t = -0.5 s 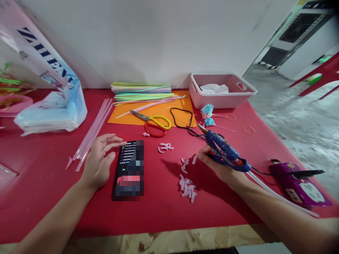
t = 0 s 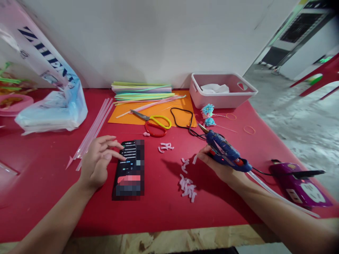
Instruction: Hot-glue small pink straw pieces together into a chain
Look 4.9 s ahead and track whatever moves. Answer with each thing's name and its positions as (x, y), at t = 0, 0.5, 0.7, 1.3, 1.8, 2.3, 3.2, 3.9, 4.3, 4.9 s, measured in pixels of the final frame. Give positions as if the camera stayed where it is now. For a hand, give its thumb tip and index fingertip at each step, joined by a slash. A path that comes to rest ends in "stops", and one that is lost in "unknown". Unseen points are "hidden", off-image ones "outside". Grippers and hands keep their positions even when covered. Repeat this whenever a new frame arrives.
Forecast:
blue hot glue gun: hidden (223, 158) (225, 157) (224, 155) (224, 154) (216, 148) (221, 158) (217, 166) (216, 167) (213, 168)
small curved pink straw piece: hidden (194, 163) (195, 162) (195, 162) (195, 162) (189, 159) (184, 157) (174, 150) (176, 152) (179, 154)
left hand: (110, 150)/(113, 140) (168, 185)/(176, 174) (134, 162)/(131, 148) (127, 167)/(125, 153) (138, 175)/(141, 163) (196, 161)/(186, 169) (184, 159)/(182, 166) (177, 154)/(173, 163) (178, 156)/(174, 166) (176, 157)/(176, 167)

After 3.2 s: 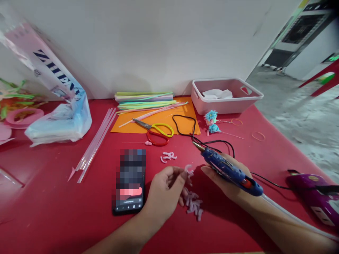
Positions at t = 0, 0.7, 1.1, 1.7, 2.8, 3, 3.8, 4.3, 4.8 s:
blue hot glue gun: (228, 169) (224, 179) (223, 180) (220, 181) (222, 180) (222, 180) (232, 174) (234, 162) (233, 163)
small curved pink straw piece: (187, 169) (176, 161) (179, 163) (181, 166) (182, 167) (182, 167) (201, 185) (202, 177) (200, 178)
left hand: (187, 171)/(186, 179) (179, 166)/(176, 176) (180, 169)/(176, 179) (178, 169)/(179, 181) (180, 172)/(180, 183) (180, 171)/(180, 182) (201, 183)/(196, 199) (149, 170)/(141, 149) (143, 164)/(140, 144)
right hand: (202, 167)/(208, 169) (207, 179)/(210, 180) (208, 180)/(210, 180) (206, 181)/(206, 179) (206, 180)/(208, 178) (207, 179)/(209, 178) (200, 188)/(205, 181) (203, 175)/(209, 171) (201, 177)/(207, 173)

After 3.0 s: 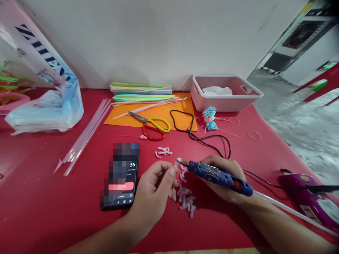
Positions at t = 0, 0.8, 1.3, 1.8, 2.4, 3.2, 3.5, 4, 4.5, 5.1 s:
blue hot glue gun: (217, 177) (229, 171) (232, 159) (230, 160) (230, 163) (225, 170) (215, 182) (212, 178) stops
small curved pink straw piece: (177, 162) (196, 182) (197, 173) (196, 174) (194, 176) (171, 158) stops
left hand: (174, 167)/(174, 178) (196, 179)/(190, 195) (142, 165)/(134, 142) (137, 158)/(134, 137) (193, 179)/(193, 183) (169, 163)/(169, 170) (169, 164)/(170, 171) (168, 165)/(169, 173) (166, 166)/(165, 176) (166, 166)/(165, 176)
right hand: (202, 176)/(204, 175) (195, 185)/(200, 177) (198, 172)/(204, 167) (197, 173)/(202, 169) (196, 175)/(202, 171) (208, 175)/(207, 171) (205, 186)/(201, 178) (203, 182)/(203, 178) (202, 185)/(200, 177) (203, 185)/(202, 178)

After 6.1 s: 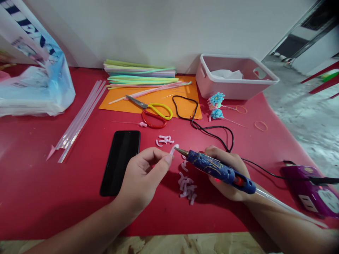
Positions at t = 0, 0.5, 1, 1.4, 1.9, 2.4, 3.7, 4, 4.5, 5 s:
right hand: (206, 173)/(208, 169) (207, 177)/(206, 171) (209, 176)/(209, 171) (207, 180)/(207, 171) (206, 174)/(207, 168) (208, 173)/(207, 168) (209, 173)/(209, 170) (208, 172)/(207, 168) (207, 171)/(207, 168) (207, 174)/(207, 170)

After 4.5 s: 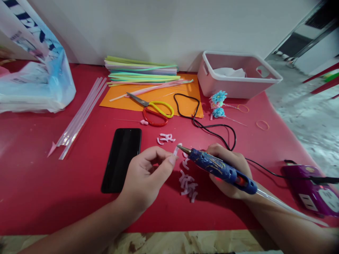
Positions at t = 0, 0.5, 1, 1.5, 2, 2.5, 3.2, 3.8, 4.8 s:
blue hot glue gun: (220, 169) (221, 171) (221, 172) (221, 174) (221, 175) (226, 174) (222, 172) (225, 176) (219, 174)
right hand: (208, 169)/(209, 166) (208, 172)/(208, 168) (208, 173)/(207, 169) (208, 175)/(211, 173) (209, 177)/(213, 174) (208, 176)/(208, 171) (207, 173)/(208, 169) (209, 176)/(211, 173) (208, 175)/(208, 171)

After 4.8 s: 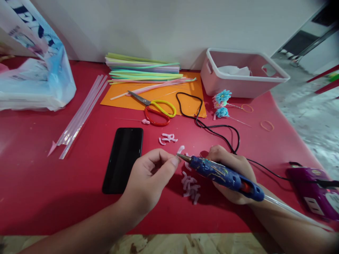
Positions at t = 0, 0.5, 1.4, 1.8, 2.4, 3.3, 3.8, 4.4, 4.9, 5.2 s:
blue hot glue gun: (223, 176) (225, 173) (239, 159) (241, 158) (244, 151) (245, 154) (252, 143) (234, 166) (230, 171) (230, 172)
small curved pink straw piece: (180, 150) (181, 151) (205, 185) (204, 188) (205, 180) (206, 184) (200, 171) (181, 147) stops
left hand: (176, 159)/(170, 171) (177, 161)/(170, 173) (204, 189)/(199, 196) (203, 186)/(198, 198) (204, 190)/(202, 180) (201, 183)/(198, 185) (194, 175)/(192, 178) (184, 155)/(177, 162) stops
right hand: (211, 177)/(211, 173) (210, 172)/(211, 168) (212, 183)/(206, 179) (210, 184)/(206, 177) (210, 172)/(215, 162) (211, 178)/(216, 166) (218, 158)/(219, 154) (209, 162)/(216, 164) (209, 165)/(214, 166) (209, 166)/(215, 166)

